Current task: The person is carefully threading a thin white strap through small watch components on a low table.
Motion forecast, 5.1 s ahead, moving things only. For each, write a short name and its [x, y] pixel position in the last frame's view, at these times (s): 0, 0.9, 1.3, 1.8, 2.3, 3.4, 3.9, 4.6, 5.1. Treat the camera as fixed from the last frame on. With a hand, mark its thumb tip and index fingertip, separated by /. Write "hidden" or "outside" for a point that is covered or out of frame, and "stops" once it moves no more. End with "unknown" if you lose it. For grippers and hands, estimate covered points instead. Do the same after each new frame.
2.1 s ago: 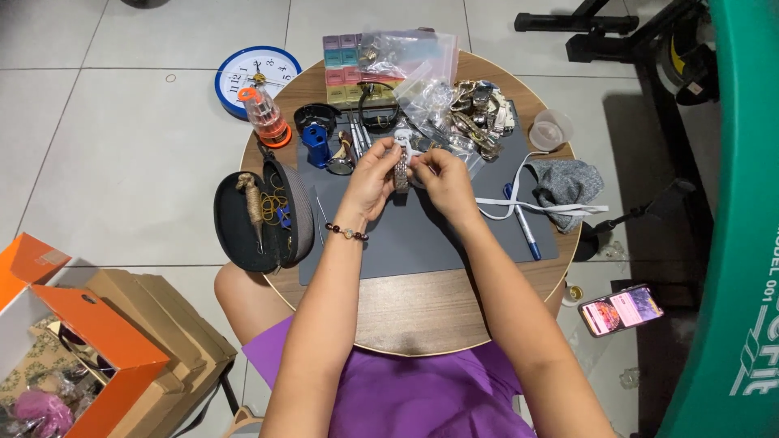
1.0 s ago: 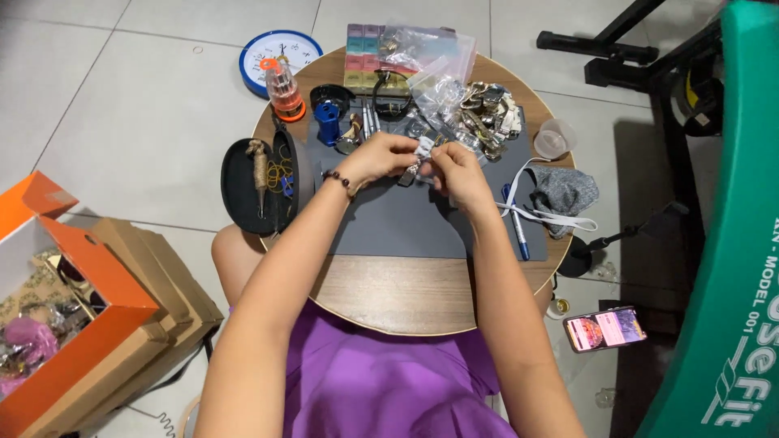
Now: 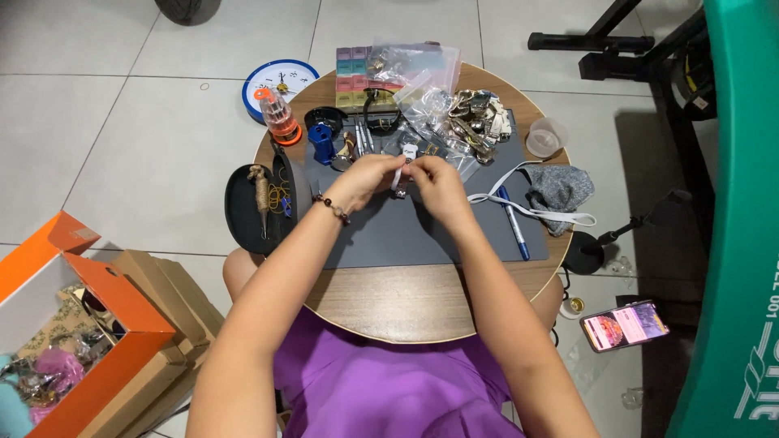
silver metal watch with white tag: [403, 173] [395, 166] [395, 174] [407, 139] [374, 144] [409, 174] [409, 184] [411, 188] [413, 179]
thin white shoelace strap: [511, 204] [500, 211] [497, 230] [440, 201] [495, 178] [492, 209] [494, 213] stops
left hand: [406, 157]/[408, 166] [386, 148]/[395, 159] [394, 150]/[389, 163] [401, 121]/[399, 127] [369, 131]/[382, 127] [404, 169]/[414, 168] [398, 177]/[409, 170] [407, 183]/[406, 181] [408, 181]/[413, 179]
right hand: [412, 171]/[407, 171] [402, 167]/[400, 167] [411, 159]/[410, 164] [435, 140]/[436, 133] [650, 251]/[639, 239] [424, 169]/[420, 176] [431, 172]/[426, 180] stops

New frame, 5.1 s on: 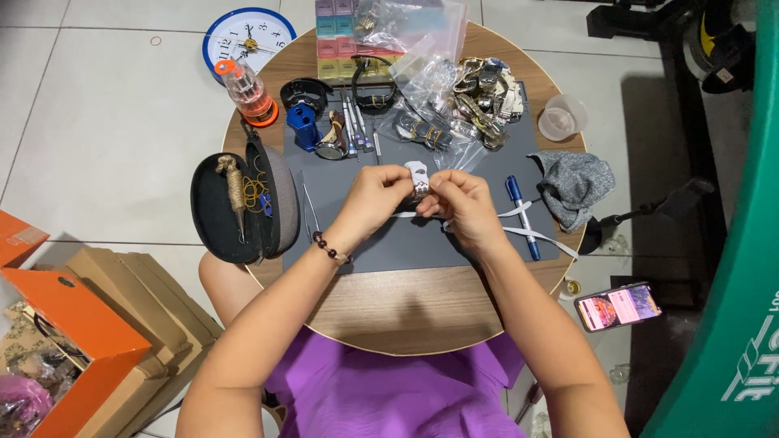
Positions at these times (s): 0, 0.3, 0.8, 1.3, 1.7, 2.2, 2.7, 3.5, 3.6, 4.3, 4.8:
silver metal watch with white tag: [417, 184] [419, 182] [418, 175] [424, 186] [425, 193] [424, 203] [419, 185] [415, 189] [417, 187] [427, 183] [430, 180]
thin white shoelace strap: [511, 229] [512, 233] [429, 230] [429, 231] [433, 232] [518, 248] [425, 230] [437, 226] stops
left hand: [412, 185]/[417, 183] [424, 182]/[423, 183] [418, 167]/[419, 166] [421, 180]/[424, 174] [423, 187]/[428, 175] [421, 199]/[426, 190] [414, 182]/[420, 170] [411, 195]/[416, 175] [411, 195]/[418, 175] [417, 187]/[418, 184] [416, 181]/[413, 188]
right hand: [435, 181]/[430, 186] [435, 178]/[429, 184] [449, 173]/[441, 182] [428, 183]/[423, 190] [421, 185]/[421, 193] [411, 193]/[415, 201] [426, 191]/[426, 183] [436, 197]/[429, 202] [430, 189]/[430, 190] [437, 172]/[437, 173] [441, 169]/[440, 171]

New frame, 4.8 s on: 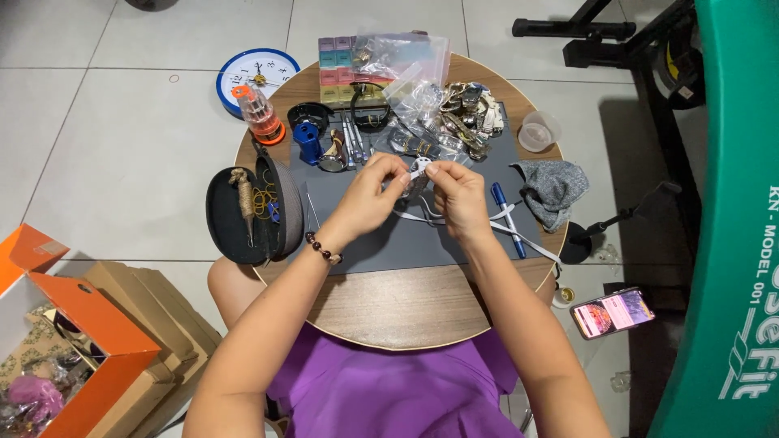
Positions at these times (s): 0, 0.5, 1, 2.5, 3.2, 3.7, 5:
silver metal watch with white tag: [420, 178] [437, 163] [415, 171] [412, 173] [411, 170] [410, 153] [401, 166]
thin white shoelace strap: [428, 220] [400, 207] [378, 228] [403, 228] [398, 233] [405, 203] [400, 194]
left hand: [406, 177]/[404, 184] [352, 274]/[353, 294] [404, 190]/[402, 168] [399, 174]/[404, 167] [401, 175]/[407, 169] [410, 160]/[409, 157] [401, 167]/[402, 165]
right hand: [428, 167]/[428, 170] [445, 153]/[444, 155] [423, 162]/[421, 163] [420, 165]/[419, 166] [420, 160]/[418, 163] [417, 148]/[414, 150] [415, 163]/[413, 163]

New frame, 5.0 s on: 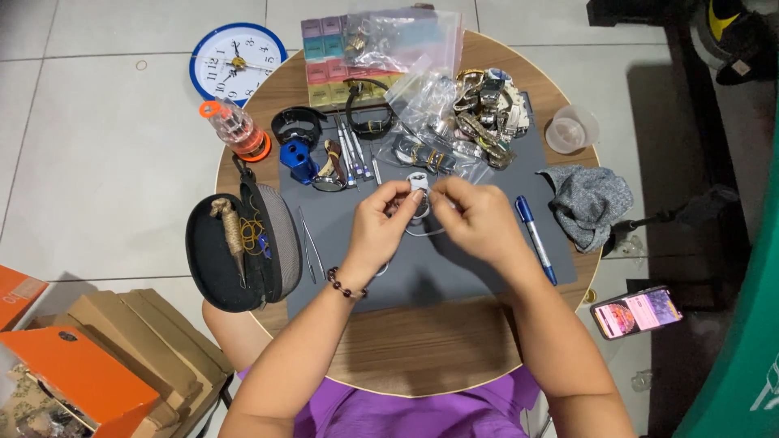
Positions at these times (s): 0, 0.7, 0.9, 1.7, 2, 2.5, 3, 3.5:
silver metal watch with white tag: [419, 196] [412, 198] [405, 199] [409, 206] stops
thin white shoelace strap: [420, 234] [380, 249] [360, 281] [370, 287] [364, 289] [356, 290] [357, 285] [355, 283]
left hand: [419, 198]/[420, 194] [398, 194]/[403, 201] [394, 187]/[394, 195] [409, 214]/[409, 206] [404, 211]/[409, 205] [413, 210]/[412, 202] [408, 207]/[409, 197] [401, 205]/[402, 200]
right hand: [438, 200]/[435, 198] [357, 326]/[348, 291] outside/[321, 431] [425, 204]/[419, 209] [429, 212]/[421, 215] [429, 210]/[422, 211] [440, 207]/[432, 206] [452, 198]/[452, 198]

